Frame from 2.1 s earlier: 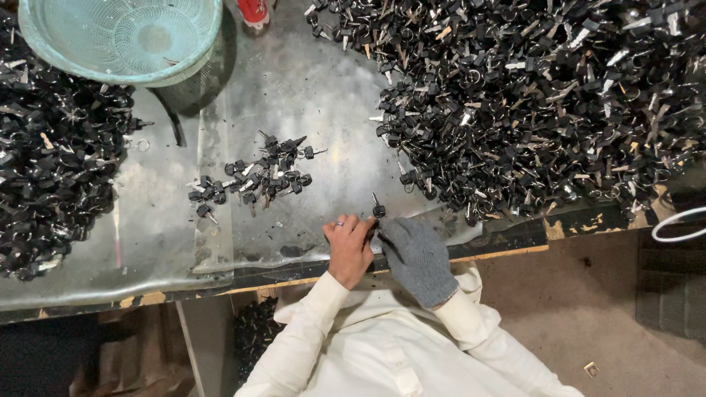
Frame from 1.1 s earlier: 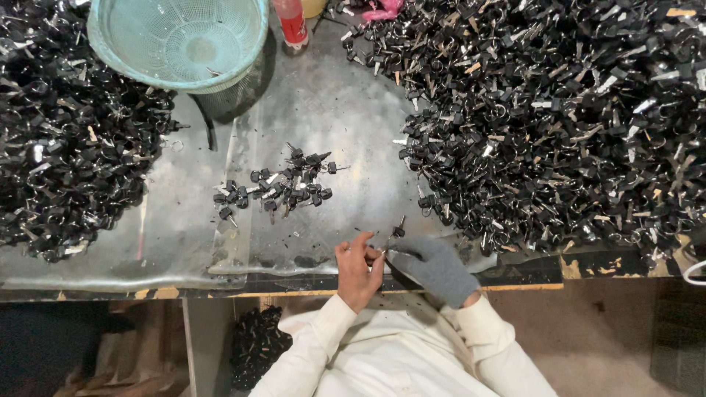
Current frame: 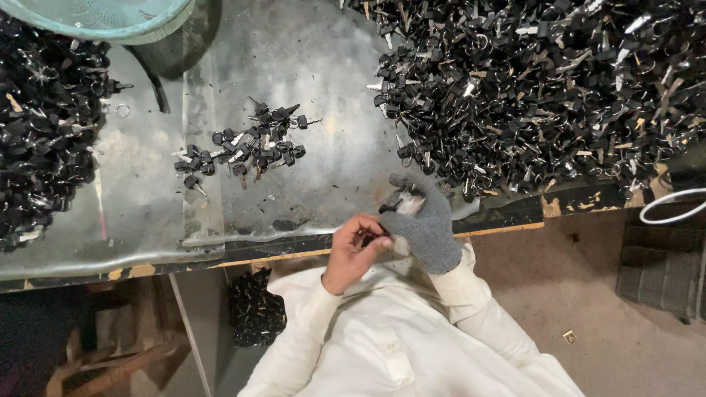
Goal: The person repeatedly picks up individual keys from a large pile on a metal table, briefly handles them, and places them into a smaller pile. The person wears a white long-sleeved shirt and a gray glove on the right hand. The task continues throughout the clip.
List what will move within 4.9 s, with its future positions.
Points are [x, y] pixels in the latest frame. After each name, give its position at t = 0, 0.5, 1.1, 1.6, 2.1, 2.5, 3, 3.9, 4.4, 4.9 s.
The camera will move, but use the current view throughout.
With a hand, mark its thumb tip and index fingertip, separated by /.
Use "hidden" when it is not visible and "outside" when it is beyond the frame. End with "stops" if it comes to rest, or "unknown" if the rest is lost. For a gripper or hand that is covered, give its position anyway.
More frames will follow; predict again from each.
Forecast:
small knife with a wrapped handle: [406, 205] [387, 214] [369, 203] [356, 212] [353, 214] [387, 218] [422, 205] [396, 214] [390, 239] [412, 209]
black-headed keys on a ring: [375, 224] [358, 173] [357, 187] [350, 188] [341, 191] [307, 185] hidden hidden hidden hidden
black-headed keys on a ring: hidden hidden hidden hidden hidden hidden [371, 81] [382, 190] [374, 246] [324, 188]
left hand: [389, 235]/[380, 228] [356, 187]/[354, 179] [344, 204]/[347, 194] [344, 208]/[347, 196] [338, 206]/[323, 186] [289, 186]/[287, 172] [366, 93]/[360, 65] [372, 196]/[374, 181] [367, 257]/[375, 244] [319, 194]/[306, 173]
right hand: [381, 214]/[397, 173] [381, 216]/[386, 186] [362, 207]/[362, 190] [355, 208]/[353, 197] [354, 224]/[352, 205] [392, 203]/[381, 190] [408, 213]/[419, 172] [395, 214]/[401, 190] [369, 260]/[374, 204] [385, 213]/[400, 185]

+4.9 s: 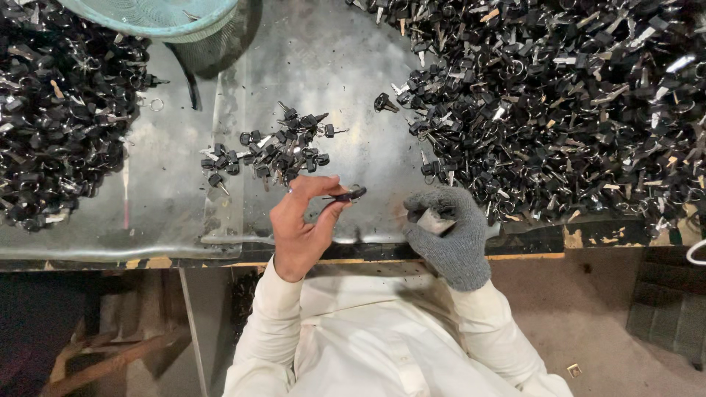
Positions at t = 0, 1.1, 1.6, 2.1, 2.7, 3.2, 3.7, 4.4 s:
small knife with a wrapped handle: [432, 223] [425, 189] [386, 217] [396, 210] [384, 223] [378, 214] [379, 221] [374, 237]
black-headed keys on a ring: [349, 194] [403, 181] [377, 194] [380, 189] [373, 188] [372, 192] [370, 203] [368, 207]
left hand: [342, 200]/[333, 178] [388, 215]/[395, 198] [366, 214]/[372, 206] [367, 202]/[369, 194] [361, 202]/[358, 184] [350, 209]/[356, 193] [368, 232]/[359, 208] [361, 218]/[359, 211]
right hand: [405, 224]/[423, 198] [407, 191]/[419, 169] [380, 222]/[381, 202] [387, 213]/[391, 198] [382, 226]/[383, 207] [376, 218]/[377, 205] [377, 225]/[371, 216] [383, 243]/[383, 223]

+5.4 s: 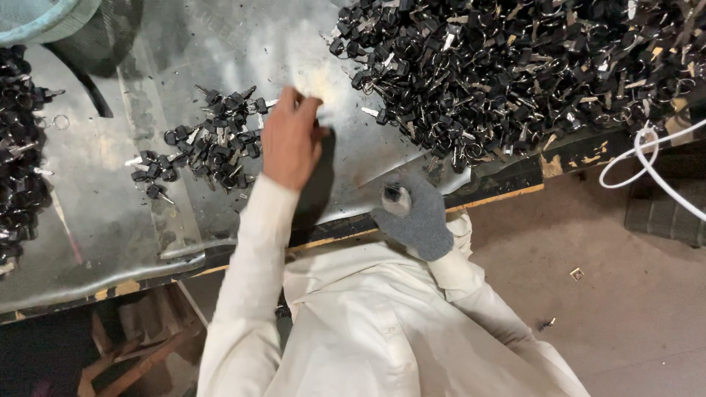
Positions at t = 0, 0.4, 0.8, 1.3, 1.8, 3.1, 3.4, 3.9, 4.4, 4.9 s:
small knife with a wrapped handle: [395, 200] [403, 182] [382, 203] [371, 194] [380, 194] [358, 196] [364, 187] [372, 179] [358, 193] [354, 183]
black-headed keys on a ring: [312, 110] [363, 196] [353, 172] [352, 169] [336, 181] [342, 173] [345, 169] [347, 164] [353, 163] [342, 162]
left hand: [315, 130]/[315, 112] [368, 194]/[366, 189] [343, 191]/[342, 184] [345, 189]/[341, 183] [330, 199]/[340, 187] [341, 192]/[344, 184] [342, 185]/[343, 180] [342, 177]/[341, 172] [343, 187]/[349, 168] [339, 193]/[342, 173]
right hand: [374, 211]/[387, 181] [380, 188]/[392, 161] [373, 208]/[382, 183] [364, 199]/[361, 176] [368, 205]/[373, 171] [355, 199]/[347, 178] [360, 191]/[354, 171] [362, 186]/[366, 168] [359, 189]/[358, 176] [347, 190]/[345, 180]

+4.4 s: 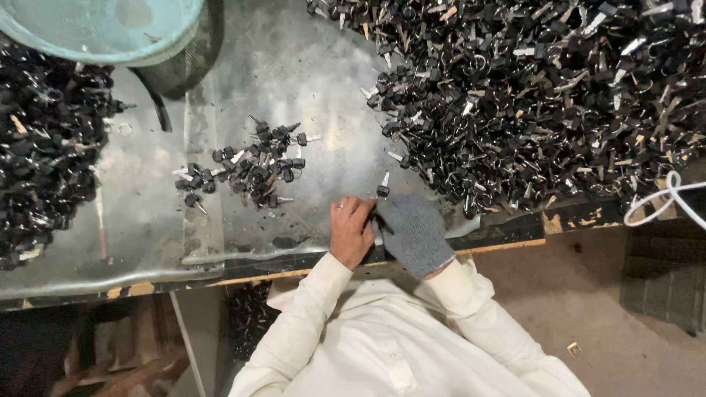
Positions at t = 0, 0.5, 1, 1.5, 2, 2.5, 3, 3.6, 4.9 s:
small knife with a wrapped handle: [381, 224] [377, 215] [379, 223] [371, 225] [423, 231] [410, 259] [404, 223] [390, 225] [379, 242]
black-headed keys on a ring: [382, 195] [371, 194] [371, 202] [367, 203] [260, 214] stops
black-headed keys on a ring: hidden hidden hidden hidden hidden [394, 263] [381, 203] [377, 204] [369, 216]
left hand: [366, 219]/[374, 201] [360, 224]/[366, 207] [358, 228]/[350, 206] [353, 230]/[348, 211] [347, 153]/[355, 121] [397, 269]/[397, 257] [373, 216]/[370, 212] [369, 219]/[368, 216] [360, 232]/[350, 213]
right hand: [382, 221]/[383, 209] [371, 220]/[370, 212] [372, 237]/[371, 215] [370, 238]/[368, 219] [416, 239]/[424, 198] [388, 272]/[394, 246] [396, 227]/[405, 205] [386, 226]/[385, 210] [379, 250]/[380, 231]

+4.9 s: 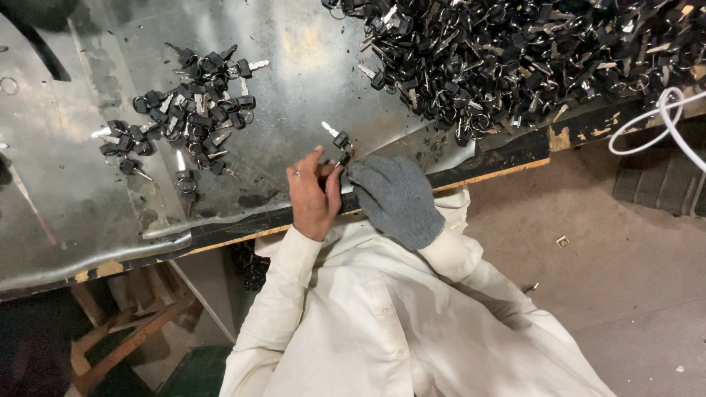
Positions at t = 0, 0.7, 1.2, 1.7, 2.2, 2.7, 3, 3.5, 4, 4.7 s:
small knife with a wrapped handle: [357, 183] [365, 178] [361, 173] [392, 188] [396, 140] [367, 165] [361, 167] [355, 171] stops
black-headed keys on a ring: [343, 148] [342, 154] [343, 151] [359, 195] [364, 144] [348, 140] [346, 137] [344, 135] [346, 131] [337, 144]
left hand: [335, 168]/[318, 148] [336, 171]/[338, 168] [334, 175]/[341, 169] [359, 195]/[354, 178] [345, 165]/[347, 145] [339, 163]/[340, 157] [338, 161]/[339, 157] [337, 159]/[343, 148] [338, 162]/[327, 140] [333, 175]/[323, 157]
right hand: [359, 192]/[357, 170] [360, 185]/[359, 160] [358, 176]/[350, 159] [369, 193]/[377, 167] [382, 142]/[392, 110] [366, 173]/[368, 150] [356, 169]/[353, 149] [359, 169]/[352, 146] [350, 158]/[347, 138] [351, 179]/[345, 165]

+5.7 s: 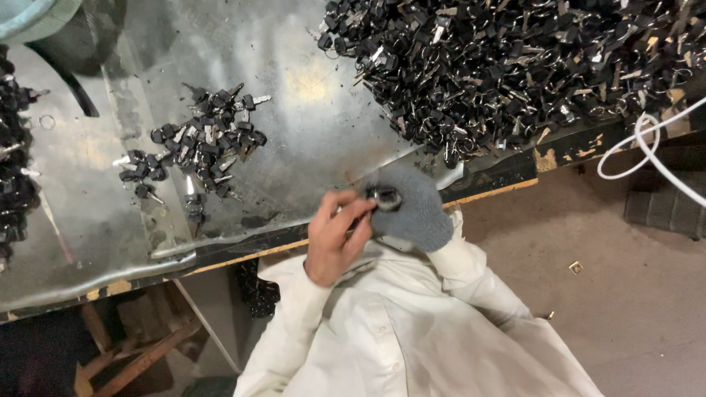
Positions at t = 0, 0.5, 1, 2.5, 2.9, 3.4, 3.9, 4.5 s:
small knife with a wrapped handle: [386, 197] [364, 182] [362, 185] [374, 186] [365, 185] [363, 176] [351, 187] [350, 166]
black-headed keys on a ring: [365, 206] [339, 159] [346, 164] [344, 149] [346, 158] [342, 152] [344, 152] [339, 146]
left hand: [367, 217]/[367, 200] [332, 179]/[330, 172] [336, 179]/[333, 172] [346, 165]/[339, 161] [338, 180]/[341, 172] [336, 171]/[337, 164] [330, 183]/[335, 156] [330, 178]/[333, 157]
right hand: [368, 210]/[365, 181] [360, 189]/[364, 165] [355, 188]/[351, 168] [367, 189]/[374, 159] [358, 188]/[356, 167] [356, 180]/[354, 161] [345, 184]/[339, 166] [342, 175]/[341, 161]

